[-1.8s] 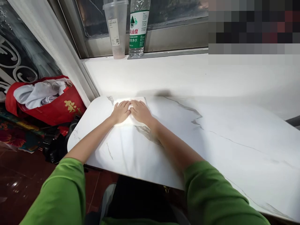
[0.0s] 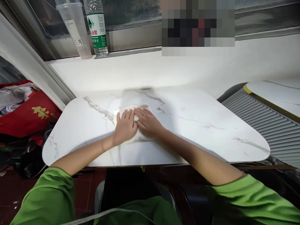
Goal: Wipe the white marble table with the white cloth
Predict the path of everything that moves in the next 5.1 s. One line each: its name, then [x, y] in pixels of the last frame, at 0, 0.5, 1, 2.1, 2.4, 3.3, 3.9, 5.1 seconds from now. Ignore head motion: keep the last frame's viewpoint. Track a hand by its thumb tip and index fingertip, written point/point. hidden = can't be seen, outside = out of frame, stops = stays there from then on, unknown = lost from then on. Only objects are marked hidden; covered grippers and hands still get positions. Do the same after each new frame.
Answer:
white folded cloth: [135, 123] [135, 98] [138, 105] [159, 101] [158, 99] [201, 131] [186, 96] [169, 131]
left hand: [134, 122]/[134, 112] [134, 96]/[136, 90] [136, 103]/[137, 97] [161, 98]/[159, 92] [160, 96]/[159, 91] [205, 130]/[196, 115] [190, 92]/[186, 86] [172, 130]/[169, 117]
right hand: [138, 120]/[133, 112] [137, 95]/[134, 91] [140, 103]/[136, 97] [163, 97]/[157, 95] [162, 96]/[157, 93] [206, 126]/[192, 116] [191, 92]/[184, 87] [176, 127]/[167, 118]

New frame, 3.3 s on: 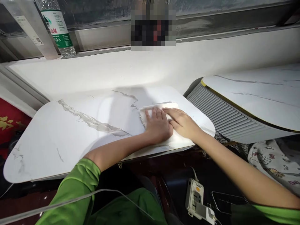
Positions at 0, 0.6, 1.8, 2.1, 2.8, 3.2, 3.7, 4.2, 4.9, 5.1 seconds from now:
white folded cloth: [165, 124] [156, 94] [140, 128] [135, 108] [128, 99] [120, 128] [110, 113] [109, 105] [98, 140] [94, 120]
left hand: [168, 123]/[162, 110] [157, 90]/[155, 85] [142, 126]/[140, 115] [134, 105]/[134, 98] [127, 97]/[128, 91] [119, 127]/[120, 116] [109, 110]/[111, 103] [108, 103]/[109, 97] [96, 138]/[98, 125] [93, 119]/[92, 108]
right hand: [169, 119]/[159, 112] [159, 90]/[154, 86] [144, 123]/[138, 116] [137, 103]/[132, 100] [130, 95]/[126, 93] [122, 125]/[119, 117] [112, 108]/[109, 105] [111, 102]/[108, 98] [99, 133]/[96, 126] [95, 117]/[92, 111]

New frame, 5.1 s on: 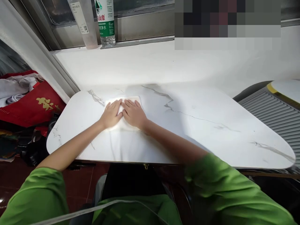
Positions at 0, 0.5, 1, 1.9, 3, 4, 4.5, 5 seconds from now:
white folded cloth: [122, 113] [121, 95] [109, 116] [86, 108] [78, 143] [104, 98] [117, 114] [141, 139]
left hand: [122, 112]/[122, 100] [118, 94]/[121, 87] [106, 115]/[109, 106] [83, 108]/[85, 101] [74, 143]/[79, 129] [101, 96]/[103, 90] [114, 113]/[117, 104] [139, 136]/[142, 123]
right hand: [124, 110]/[121, 104] [121, 93]/[120, 87] [110, 113]/[109, 105] [85, 106]/[84, 102] [75, 143]/[78, 128] [104, 96]/[103, 92] [117, 112]/[117, 104] [143, 136]/[140, 123]

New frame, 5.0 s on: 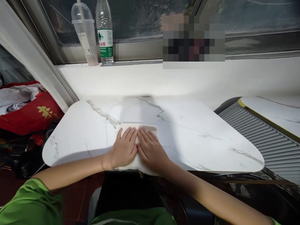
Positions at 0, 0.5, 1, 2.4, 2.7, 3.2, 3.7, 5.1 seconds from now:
white folded cloth: [137, 146] [140, 109] [141, 105] [156, 106] [156, 109] [176, 139] [192, 126] [161, 134]
left hand: [135, 144]/[138, 131] [138, 108]/[140, 102] [139, 104]/[141, 98] [157, 103]/[157, 98] [157, 107]/[157, 101] [182, 138]/[175, 125] [197, 126]/[192, 115] [161, 130]/[161, 121]
right hand: [139, 144]/[136, 132] [141, 107]/[139, 102] [142, 103]/[139, 99] [159, 104]/[155, 99] [160, 107]/[156, 102] [182, 137]/[172, 126] [199, 123]/[189, 116] [166, 131]/[161, 122]

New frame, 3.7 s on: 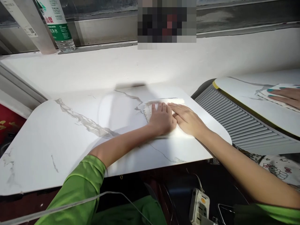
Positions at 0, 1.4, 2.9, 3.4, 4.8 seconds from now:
white folded cloth: [168, 117] [137, 131] [116, 153] [104, 111] [88, 150]
left hand: [171, 117]/[167, 105] [136, 127]/[137, 116] [113, 151]/[115, 136] [101, 109]/[104, 102] [85, 147]/[89, 133]
right hand: [174, 114]/[164, 106] [141, 127]/[137, 118] [116, 152]/[114, 137] [104, 109]/[103, 103] [87, 150]/[87, 135]

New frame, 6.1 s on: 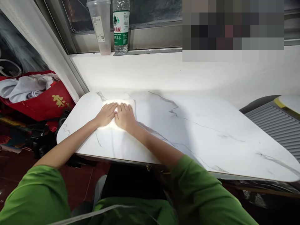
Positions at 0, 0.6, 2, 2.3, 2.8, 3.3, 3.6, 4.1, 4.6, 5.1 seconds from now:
white folded cloth: [117, 114] [98, 134] [89, 130] [79, 134] [91, 105] [98, 101] [105, 112] [131, 139] [140, 103] [142, 101]
left hand: [115, 112]/[119, 105] [97, 130]/[101, 119] [89, 125]/[93, 116] [77, 132]/[83, 121] [90, 104]/[93, 98] [96, 99]/[99, 95] [103, 110]/[105, 103] [130, 138]/[132, 126] [139, 102]/[140, 96] [141, 99]/[142, 94]
right hand: [117, 113]/[118, 105] [97, 131]/[100, 119] [89, 127]/[93, 116] [76, 135]/[82, 121] [90, 103]/[92, 99] [98, 99]/[98, 96] [105, 111]/[105, 104] [133, 138]/[130, 126] [143, 102]/[139, 98] [145, 99]/[141, 95]

